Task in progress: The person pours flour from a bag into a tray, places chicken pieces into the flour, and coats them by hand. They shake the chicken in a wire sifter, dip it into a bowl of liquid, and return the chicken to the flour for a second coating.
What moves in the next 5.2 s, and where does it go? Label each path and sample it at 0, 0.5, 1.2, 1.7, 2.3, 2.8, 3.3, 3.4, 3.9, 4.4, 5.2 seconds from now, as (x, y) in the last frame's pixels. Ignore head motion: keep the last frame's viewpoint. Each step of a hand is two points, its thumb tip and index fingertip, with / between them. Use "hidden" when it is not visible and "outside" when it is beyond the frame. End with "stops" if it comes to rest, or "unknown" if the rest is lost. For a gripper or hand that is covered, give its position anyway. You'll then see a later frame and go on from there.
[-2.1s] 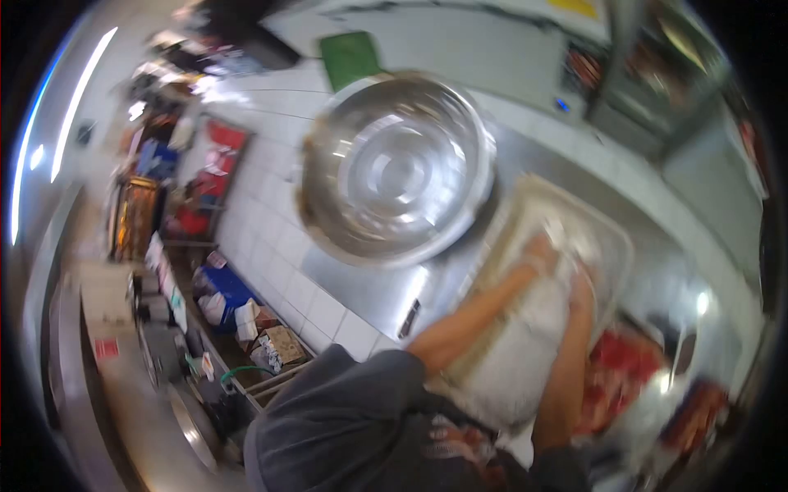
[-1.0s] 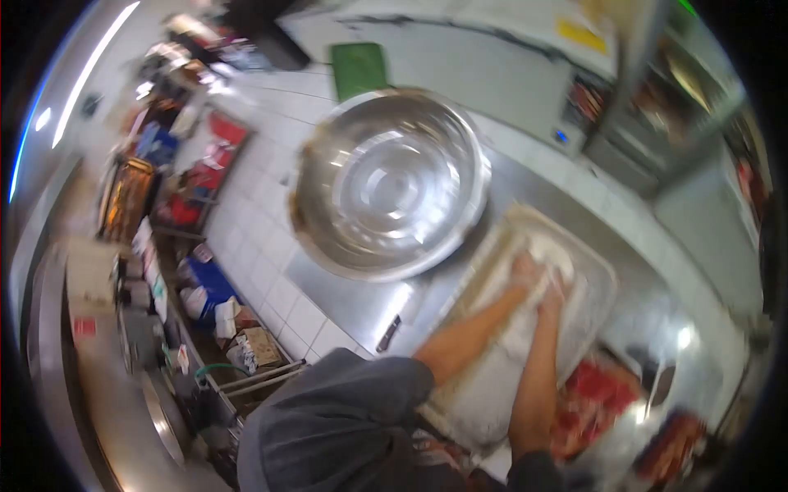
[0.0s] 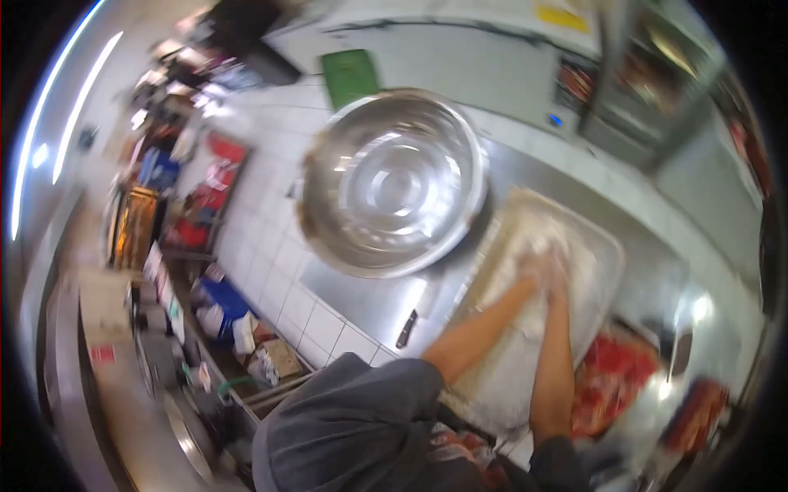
flour-coated chicken pieces: (545, 255) (552, 254) (533, 307) (493, 370) (502, 362) (495, 370) stops
left hand: (550, 245)/(527, 238) (551, 253)/(540, 241) (526, 283)/(516, 276) (482, 372)/(480, 349) (504, 341)/(485, 334) (504, 354)/(508, 345) (504, 365)/(507, 347) (505, 365)/(510, 347) (493, 356)/(500, 334) (485, 333)/(485, 324) (513, 386)/(525, 363)
right hand: (558, 246)/(551, 239) (562, 251)/(559, 253) (566, 302)/(556, 300) (501, 405)/(508, 391) (505, 380)/(509, 373) (528, 310)/(543, 297) (512, 233)/(552, 231) (517, 235)/(551, 230) (539, 248)/(546, 240) (509, 357)/(520, 346) (512, 283)/(531, 244)

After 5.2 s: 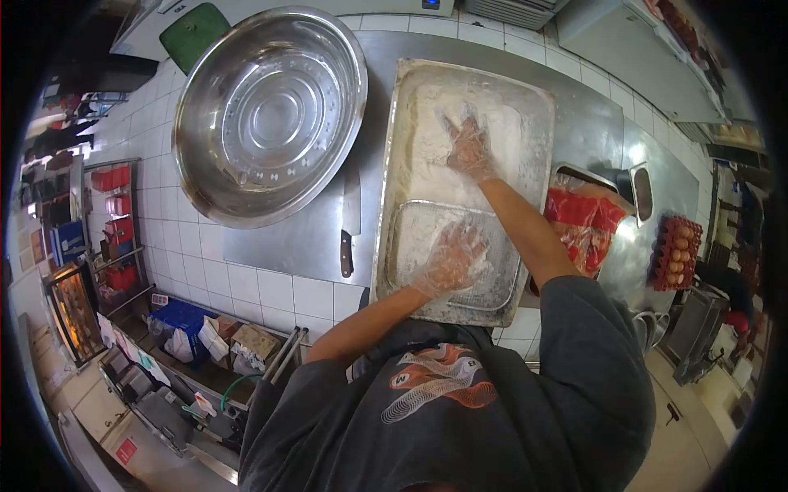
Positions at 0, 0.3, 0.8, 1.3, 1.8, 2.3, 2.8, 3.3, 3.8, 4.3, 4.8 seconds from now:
left hand: (483, 268)/(485, 240) (481, 265)/(483, 239) (467, 164)/(439, 127) (449, 137)/(439, 123) (454, 138)/(441, 126) (451, 137)/(439, 119) (444, 148)/(429, 132) (440, 171)/(433, 143) (443, 171)/(433, 148) (464, 271)/(476, 239) (439, 244)/(434, 219)
right hand: (436, 161)/(442, 115) (445, 142)/(440, 118) (468, 148)/(478, 116) (472, 141)/(480, 132) (481, 147)/(478, 151) (491, 152)/(488, 149) (479, 231)/(483, 202) (477, 148)/(472, 135) (486, 231)/(484, 206) (458, 172)/(475, 130) (424, 178)/(410, 148)

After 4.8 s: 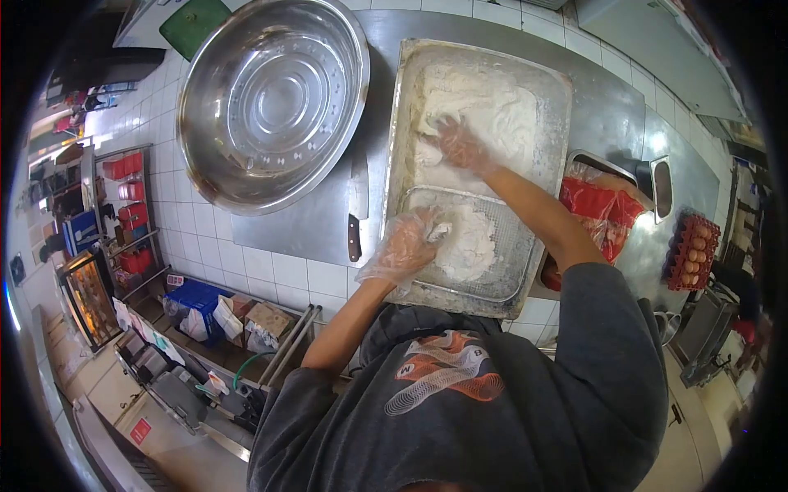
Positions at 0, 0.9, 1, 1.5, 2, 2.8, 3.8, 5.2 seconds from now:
flour-coated chicken pieces: hidden (468, 154) (472, 157) (478, 122) (479, 106) (474, 103) (482, 109) (488, 149)
left hand: (445, 235)/(441, 209) (446, 153)/(443, 143) (447, 154)/(444, 144) (452, 127)/(449, 116) (459, 106)/(452, 83) (462, 107)/(454, 91) (463, 108)/(461, 108) (466, 169)/(473, 164)
right hand: (434, 162)/(419, 131) (486, 166)/(487, 153) (487, 165)/(488, 151) (484, 124)/(506, 90) (477, 117)/(508, 94) (467, 123)/(484, 96) (486, 115)/(488, 101) (506, 143)/(499, 121)

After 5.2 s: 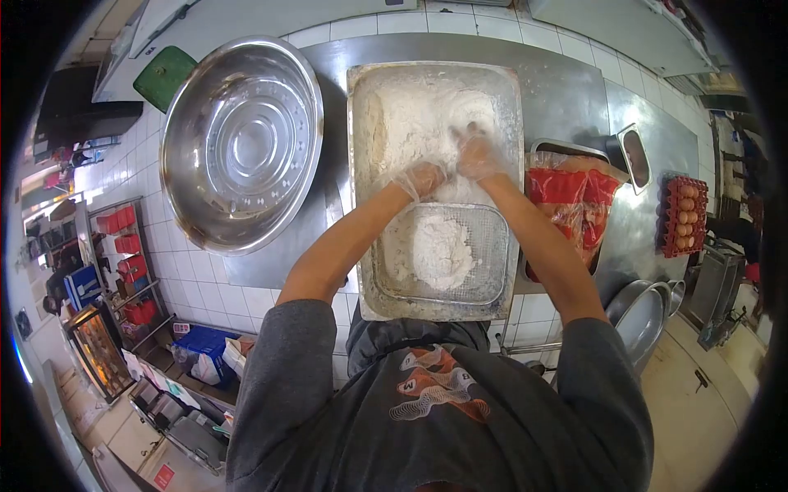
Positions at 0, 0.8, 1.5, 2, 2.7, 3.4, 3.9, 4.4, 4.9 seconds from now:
flour-coated chicken pieces: (448, 157) (428, 133) (431, 163) (433, 169) (444, 160) (444, 126) (447, 131) (421, 169) (422, 123)
left hand: (434, 181)/(440, 175) (409, 127)/(406, 118) (397, 177)/(398, 169) (407, 171)/(416, 153) (431, 164)/(424, 158) (423, 132)/(418, 127) (443, 135)/(437, 131) (426, 192)/(424, 176) (423, 135)/(401, 110)
right hand: (464, 148)/(455, 128) (441, 145)/(439, 134) (458, 158)/(453, 151) (452, 183)/(443, 178) (453, 170)/(463, 167) (461, 131)/(466, 124) (460, 145)/(468, 144) (420, 152)/(439, 104) (427, 131)/(431, 117)

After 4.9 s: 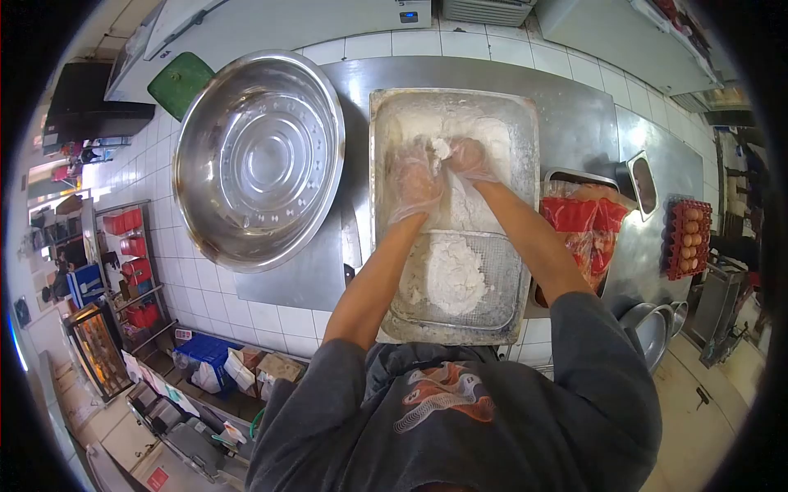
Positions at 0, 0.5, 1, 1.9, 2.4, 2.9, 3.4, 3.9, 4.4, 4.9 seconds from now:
flour-coated chicken pieces: (441, 150) (456, 157) (452, 152) (461, 156) (446, 174) (448, 165) (457, 159) (455, 162) (456, 167) (452, 190)
left hand: (443, 163)/(421, 137) (430, 150)/(419, 142) (435, 158)/(426, 154) (454, 170)/(446, 160) (447, 208)/(430, 175) (428, 184)/(414, 180) (437, 165)/(434, 165) (434, 163)/(432, 159) (444, 179)/(429, 168) (435, 214)/(419, 200)
right hand: (445, 158)/(449, 144) (476, 158)/(487, 150) (468, 168)/(470, 160) (474, 161)/(482, 152) (438, 173)/(453, 135) (460, 144)/(464, 135) (478, 173)/(470, 162) (481, 175)/(478, 166) (476, 181)/(487, 157) (457, 210)/(484, 185)

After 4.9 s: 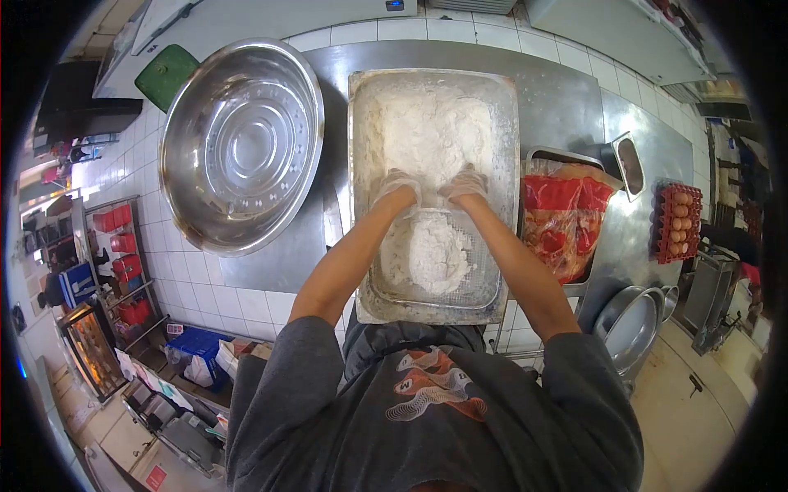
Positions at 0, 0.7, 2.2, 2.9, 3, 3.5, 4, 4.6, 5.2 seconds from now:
flour-coated chicken pieces: (433, 170) (430, 156) (436, 133) (434, 132) (431, 127) (431, 111) (438, 122) (437, 107) (431, 133)
left hand: (416, 194)/(400, 181) (427, 154)/(420, 162) (426, 144)/(398, 125) (419, 145)/(408, 121) (417, 134)/(406, 107) (420, 126)/(403, 106) (422, 130)/(401, 113) (429, 115)/(419, 116) (421, 176)/(421, 148)
right hand: (438, 189)/(465, 164) (427, 159)/(430, 165) (469, 146)/(469, 134) (445, 127)/(463, 107) (439, 130)/(460, 103) (440, 123)/(455, 108) (458, 131)/(473, 125) (435, 110)/(453, 105) (443, 171)/(438, 140)

